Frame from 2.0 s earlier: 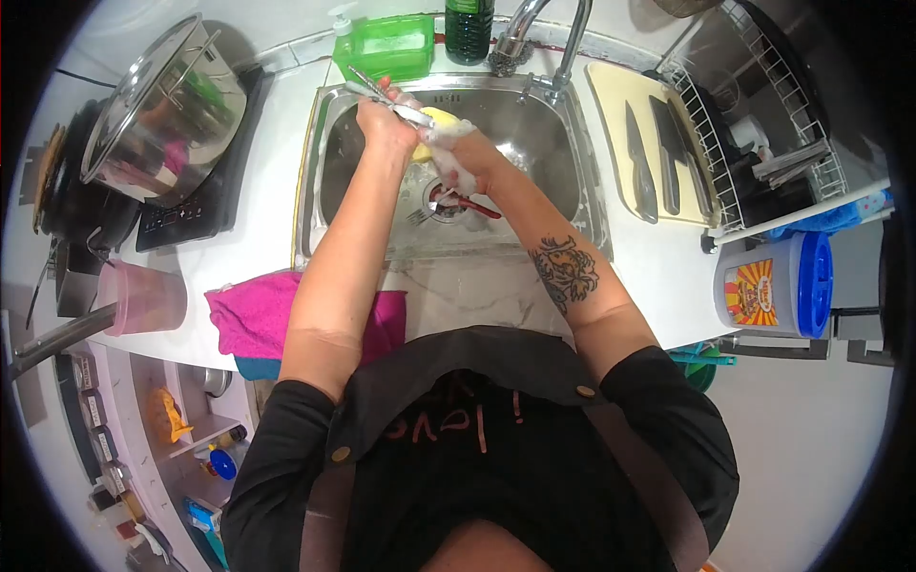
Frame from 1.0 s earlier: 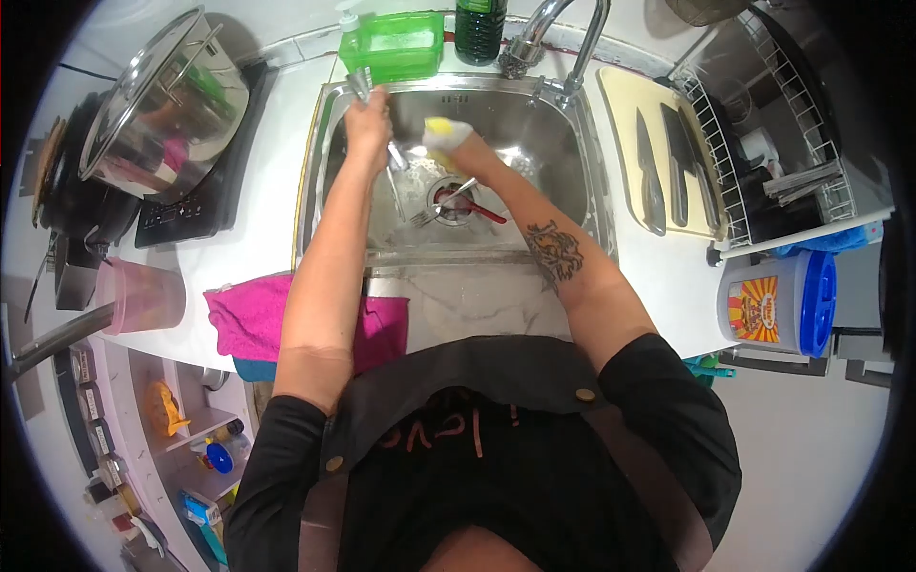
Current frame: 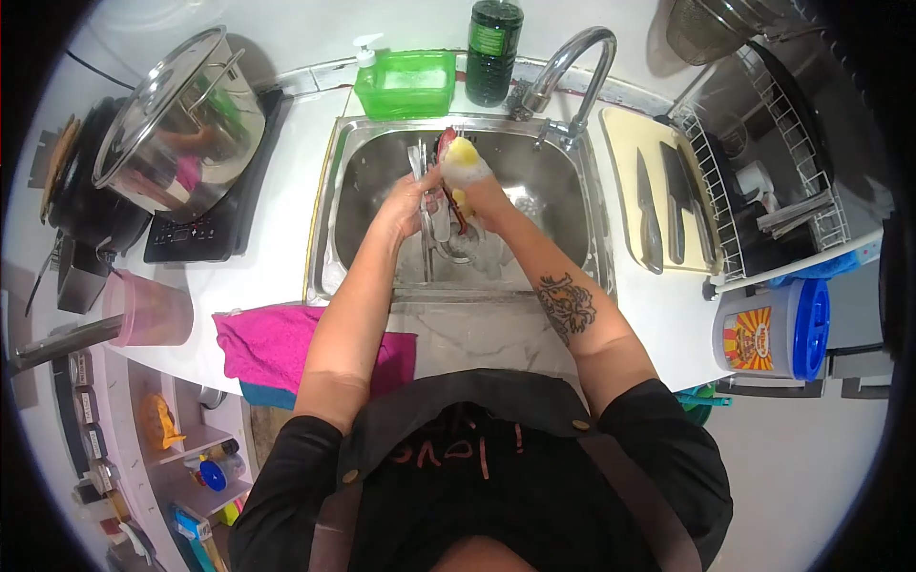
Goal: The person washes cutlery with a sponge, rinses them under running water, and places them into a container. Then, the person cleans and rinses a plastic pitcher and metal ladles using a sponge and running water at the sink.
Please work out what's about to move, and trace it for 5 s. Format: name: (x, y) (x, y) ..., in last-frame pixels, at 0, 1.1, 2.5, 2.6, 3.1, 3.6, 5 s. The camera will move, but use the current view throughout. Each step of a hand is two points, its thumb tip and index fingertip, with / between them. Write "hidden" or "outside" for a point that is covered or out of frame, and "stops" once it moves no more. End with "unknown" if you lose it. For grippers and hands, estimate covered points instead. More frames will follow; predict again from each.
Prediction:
bunch of cutlery: (426, 193) (443, 201) (437, 178) (427, 170) (392, 167) (419, 178) (466, 196)
yellow sponge: (461, 157) (471, 153) (468, 158) (454, 180) (460, 135) (412, 65) (412, 65)
left hand: (438, 165)/(442, 172) (461, 201)/(464, 201) (435, 160)/(451, 168) (431, 161)/(449, 168) (392, 157)/(403, 155) (430, 169)/(416, 150) (473, 196)/(474, 188)
right hand: (444, 170)/(444, 161) (463, 160)/(474, 150) (453, 153)/(450, 155) (435, 194)/(437, 179) (453, 149)/(446, 124) (496, 104)/(509, 95) (483, 133)/(479, 142)

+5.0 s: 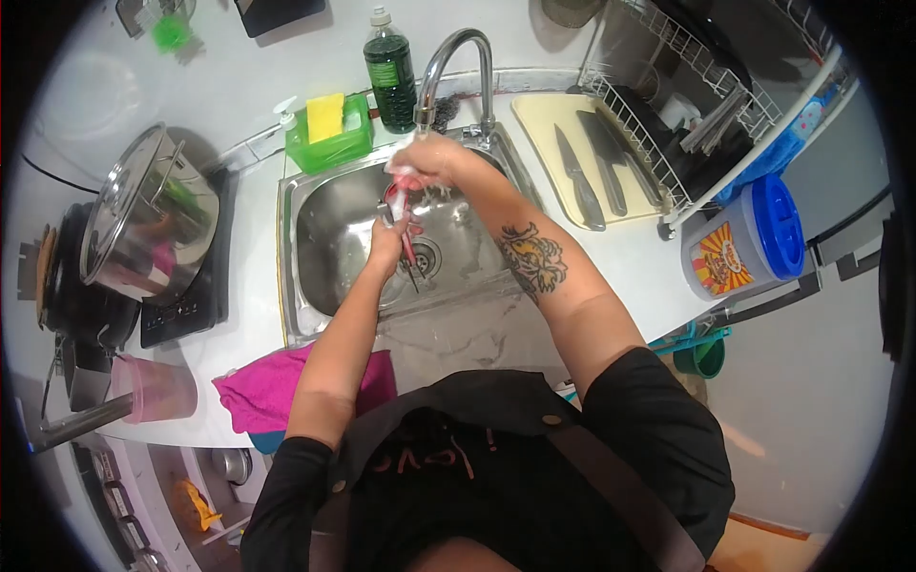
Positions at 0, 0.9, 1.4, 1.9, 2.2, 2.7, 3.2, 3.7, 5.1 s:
bunch of cutlery: (402, 217) (434, 201) (448, 197) (439, 205) (439, 200) (440, 193) (439, 197) (436, 200) (431, 209)
left hand: (408, 215)/(408, 208) (431, 174)/(404, 167) (443, 175)/(435, 173) (444, 169)/(447, 162) (435, 168)/(438, 163) (436, 189)/(420, 175) (425, 183)/(412, 181) (421, 175)/(422, 153) (417, 224)/(417, 225)
right hand: (393, 157)/(393, 165) (423, 232)/(414, 209) (424, 223)/(428, 220) (424, 228)/(414, 220) (421, 229)/(413, 222) (420, 217)/(420, 213) (417, 224)/(418, 221) (439, 221)/(439, 211) (424, 223)/(430, 213)

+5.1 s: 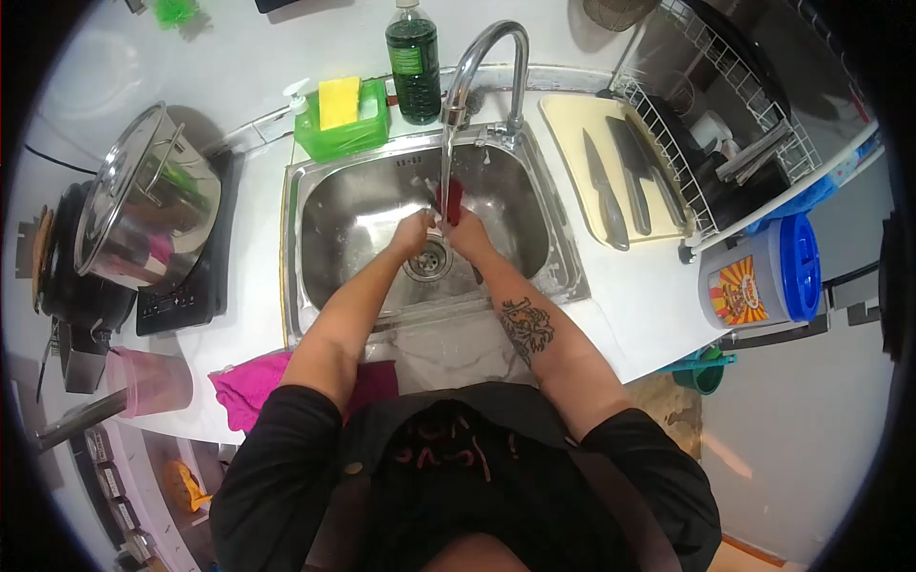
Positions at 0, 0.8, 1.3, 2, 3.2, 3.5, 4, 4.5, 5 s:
bunch of cutlery: (447, 209) (448, 219) (421, 199) (403, 217) (425, 222) (427, 228) (424, 224) (432, 217) (435, 220)
left hand: (430, 222)/(430, 223) (454, 189)/(445, 174) (440, 199)/(432, 193) (408, 199)/(410, 208) (438, 215)/(441, 214) (440, 215)/(439, 214) (440, 214)/(436, 217) (439, 225)/(439, 216) (444, 231)/(444, 213)
right hand: (438, 224)/(445, 212) (423, 253)/(422, 239) (416, 232)/(417, 211) (415, 257)/(416, 231) (411, 167)/(413, 163) (431, 196)/(420, 184) (445, 192)/(439, 186) (433, 175)/(427, 180) (419, 173)/(415, 179)

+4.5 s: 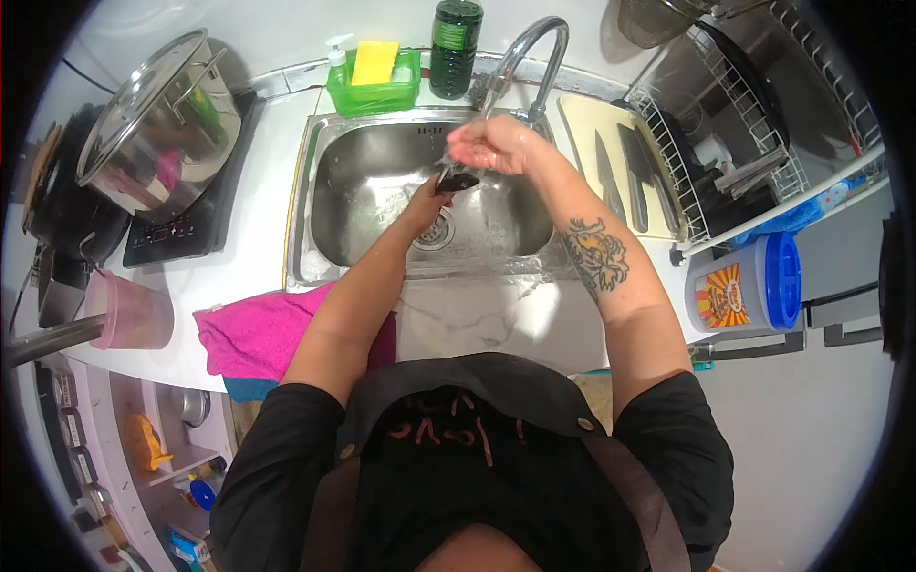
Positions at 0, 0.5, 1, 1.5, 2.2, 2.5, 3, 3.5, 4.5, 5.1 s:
bunch of cutlery: (448, 183) (452, 185) (449, 184) (449, 168) (460, 173) (464, 173) (463, 172) (465, 175) (474, 187) (473, 188)
left hand: (454, 191)/(454, 184) (459, 197)/(462, 180) (464, 181)/(460, 185) (461, 174)/(458, 174) (470, 181)/(468, 181) (476, 180)/(472, 182) (474, 179)/(470, 183) (475, 182)/(472, 187) (483, 198)/(484, 194) (482, 199)/(482, 195)
right hand: (464, 139)/(456, 143) (452, 134)/(446, 139) (496, 145)/(497, 121) (665, 69)/(666, 66) (654, 108)/(652, 103) (653, 111)/(650, 109) (672, 106)/(673, 97) (685, 104)/(692, 107) (682, 111)/(694, 110) (683, 90)/(690, 85)

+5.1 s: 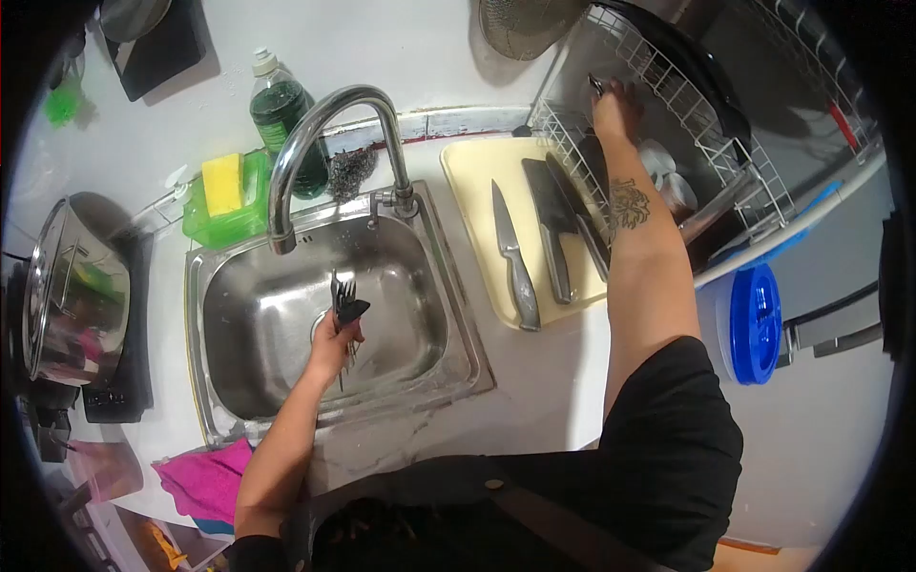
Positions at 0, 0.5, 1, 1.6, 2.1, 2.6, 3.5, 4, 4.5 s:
bunch of cutlery: (345, 312) (340, 325) (456, 345) (650, 331) (665, 375) (620, 367) (606, 402) (598, 381) (598, 381)
clear plastic container: (607, 109) (551, 140) (581, 391) (585, 393) (562, 419) (588, 429) (582, 456) (574, 465) (601, 427)
left hand: (358, 322)/(358, 316) (357, 321)/(359, 322) (493, 339)/(511, 337) (668, 330)/(657, 318) (654, 368)/(661, 349) (600, 371)/(612, 355) (582, 404)/(582, 397) (604, 469)/(614, 470) (573, 438)/(567, 356)
right hand: (596, 96)/(606, 86) (575, 114)/(596, 107) (631, 350)/(615, 345) (628, 349)/(622, 340) (618, 356)/(611, 350) (651, 357)/(638, 359) (650, 390)/(644, 327) (647, 370)/(647, 330) (640, 359)/(633, 343)

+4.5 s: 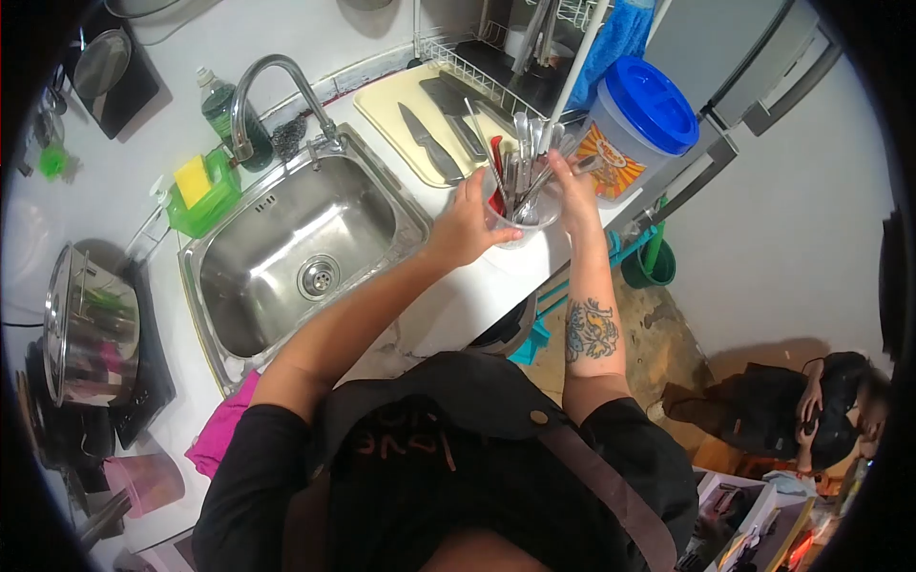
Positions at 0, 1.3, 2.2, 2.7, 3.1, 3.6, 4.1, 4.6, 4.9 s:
clear plastic container: (521, 197) (497, 191) stops
pink plastic pitcher: (145, 483) (145, 483) (143, 493) (152, 503) (155, 498) (115, 412) (274, 282) (291, 288) (283, 293)
long metal ladles: (105, 518) (105, 518) (105, 518) (98, 509) (83, 498) (63, 434) (174, 217) (197, 199) (207, 225)
left hand: (519, 238)/(478, 170) (175, 475)/(170, 472) (118, 483)/(124, 494) (143, 496)/(144, 509) (130, 489)/(142, 504) (86, 401)/(96, 426) (273, 260)/(266, 274) (300, 271)/(289, 282) (291, 267)/(279, 278)
right hand: (545, 154)/(544, 156) (305, 330)/(300, 327) (224, 409)/(201, 394) (119, 508)/(85, 435) (97, 487)/(87, 476) unknown

